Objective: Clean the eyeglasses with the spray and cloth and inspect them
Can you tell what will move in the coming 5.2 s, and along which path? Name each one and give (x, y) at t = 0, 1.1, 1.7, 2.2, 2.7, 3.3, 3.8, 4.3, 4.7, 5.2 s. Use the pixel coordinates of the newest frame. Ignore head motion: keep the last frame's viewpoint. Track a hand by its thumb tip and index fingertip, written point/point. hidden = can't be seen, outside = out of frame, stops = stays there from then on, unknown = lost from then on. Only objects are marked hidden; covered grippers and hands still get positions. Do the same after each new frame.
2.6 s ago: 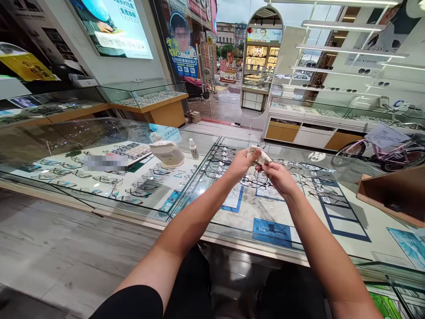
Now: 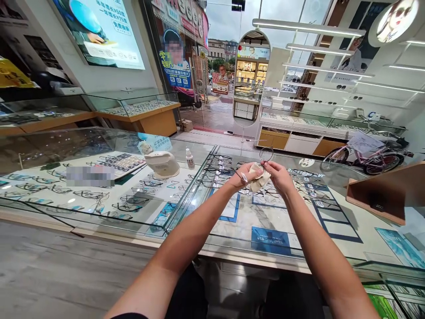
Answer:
thin dark round-framed eyeglasses: (263, 162) (264, 164) (269, 162) (277, 173) (265, 178) (265, 175) (266, 165) (266, 159) (267, 161) (268, 162)
cream cleaning cloth: (258, 176) (256, 180) (250, 173) (245, 176) (250, 184) (255, 185) (265, 176) (260, 174) (266, 177) (262, 177)
left hand: (267, 174)/(263, 170) (266, 170)/(263, 171) (254, 158)/(252, 168) (249, 157)/(249, 168) (254, 168)/(256, 180) (262, 172)/(257, 183) (264, 170)/(261, 176) (266, 168)/(264, 168) (265, 166)/(264, 173) (267, 166)/(262, 172)
right hand: (264, 164)/(261, 165) (264, 167)/(262, 168) (270, 163)/(268, 165) (282, 168)/(276, 168) (271, 179)/(274, 184) (269, 175)/(272, 179) (270, 167)/(273, 171) (266, 161)/(263, 162) (267, 164)/(265, 165) (266, 165)/(263, 167)

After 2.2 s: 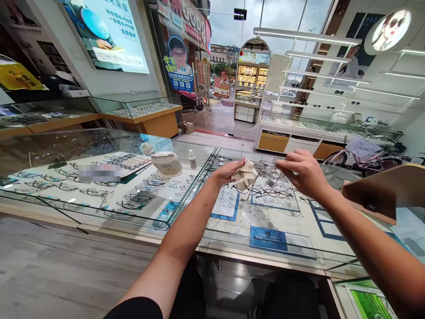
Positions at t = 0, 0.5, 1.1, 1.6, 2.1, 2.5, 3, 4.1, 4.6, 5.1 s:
thin dark round-framed eyeglasses: (274, 172) (262, 177) (263, 174) (264, 165) stops
cream cleaning cloth: (244, 175) (249, 183) (254, 183) (263, 175) (258, 173) (264, 176) (260, 177) stops
left hand: (248, 158)/(248, 168) (253, 168)/(254, 179) (260, 171)/(256, 182) (261, 170)/(259, 175) (264, 168)/(262, 169) (263, 166)/(262, 173) (264, 166)/(260, 172) (264, 169)/(259, 172) (266, 173)/(261, 172) (263, 168)/(260, 170)
right hand: (278, 167)/(273, 168) (268, 178)/(271, 183) (267, 174)/(269, 178) (268, 167)/(270, 171) (264, 162)/(262, 163) (265, 164)/(263, 165) stops

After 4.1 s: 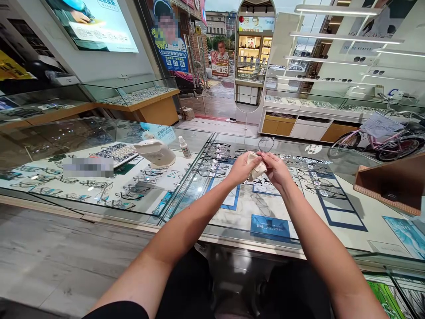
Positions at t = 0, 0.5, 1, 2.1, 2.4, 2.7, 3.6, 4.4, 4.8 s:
thin dark round-framed eyeglasses: (264, 150) (264, 150) (264, 150) (263, 152) (262, 151) (261, 152) (273, 149) (296, 143) (294, 143)
cream cleaning cloth: (257, 167) (260, 167) (257, 167) (261, 171) (261, 168) (260, 170) (259, 163) (259, 186) (266, 212)
left hand: (264, 157)/(259, 161) (266, 163)/(261, 160) (263, 157)/(259, 159) (264, 159)/(261, 163) (266, 168)/(262, 165) (262, 158)/(260, 165) (257, 151)/(259, 156) (270, 176)/(271, 179) (282, 206)/(282, 202)
right hand: (262, 154)/(258, 155) (264, 153)/(262, 154) (262, 155)/(260, 155) (264, 155)/(262, 157) (264, 155)/(263, 157) (262, 155)/(261, 157) (275, 148)/(273, 148) (303, 136)/(295, 141) (302, 136)/(295, 144)

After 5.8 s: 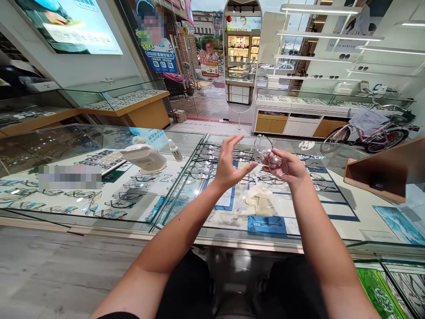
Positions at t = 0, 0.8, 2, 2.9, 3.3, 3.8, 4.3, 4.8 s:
thin dark round-framed eyeglasses: (267, 154) (263, 164) (249, 146) (255, 145) (257, 143) (255, 143) (260, 111) (271, 66)
left hand: (258, 165)/(246, 139) (261, 167)/(252, 146) (248, 151)/(231, 137) (234, 141)/(233, 144) (236, 145)/(232, 138) (248, 152)/(232, 137) (253, 122)/(234, 102) (260, 86)/(237, 58)
right hand: (272, 149)/(272, 157) (263, 156)/(264, 164) (253, 152)/(263, 146) (260, 149)/(269, 142) (261, 148)/(273, 141) (256, 150)/(269, 139) (265, 121)/(289, 105) (275, 85)/(305, 61)

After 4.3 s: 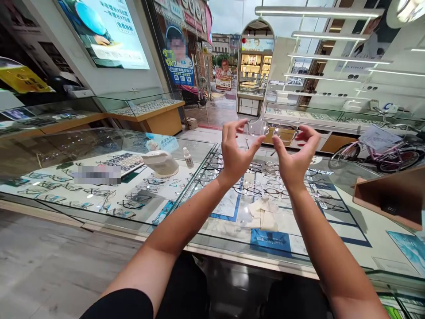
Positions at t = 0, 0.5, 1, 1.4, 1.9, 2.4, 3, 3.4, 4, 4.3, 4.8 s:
thin dark round-framed eyeglasses: (272, 130) (284, 96) (281, 99) (281, 101) (281, 101) (283, 101) (283, 101) (282, 102) (278, 104) stops
left hand: (265, 139)/(249, 122) (273, 111)/(255, 89) (275, 115)/(253, 92) (274, 115)/(254, 89) (274, 114)/(254, 90) (271, 114)/(256, 91) (272, 117)/(254, 92) (273, 116)/(252, 90) (273, 116)/(251, 95) stops
right hand: (275, 139)/(298, 126) (287, 111)/(314, 92) (286, 115)/(311, 96) (285, 116)/(310, 100) (285, 116)/(310, 100) (286, 113)/(315, 97) (286, 115)/(315, 95) (287, 116)/(311, 97) (283, 117)/(302, 104) (281, 116)/(297, 107) (281, 116)/(295, 108)

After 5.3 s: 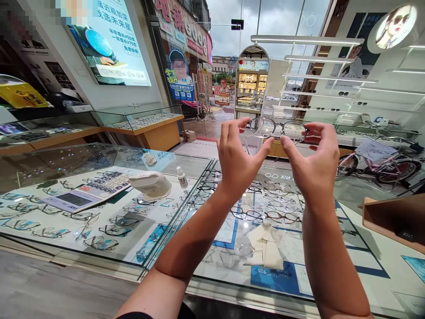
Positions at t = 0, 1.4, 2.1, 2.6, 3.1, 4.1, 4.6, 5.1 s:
thin dark round-framed eyeglasses: (278, 127) (275, 153) (276, 137) (273, 138) (266, 136) (249, 193) (250, 196) (252, 198)
left hand: (272, 140)/(252, 120) (272, 154)/(263, 123) (248, 121)/(261, 123) (244, 118)/(265, 120) (276, 142)/(268, 149) (249, 192)/(251, 191) (247, 198)/(249, 193) (249, 206)/(250, 195)
right hand: (283, 139)/(302, 127) (277, 153)/(276, 156) (281, 143)/(280, 143) (275, 143)/(274, 144) (265, 145)/(265, 148) (290, 144)/(308, 172) (286, 143)/(309, 178) (300, 134)/(302, 175)

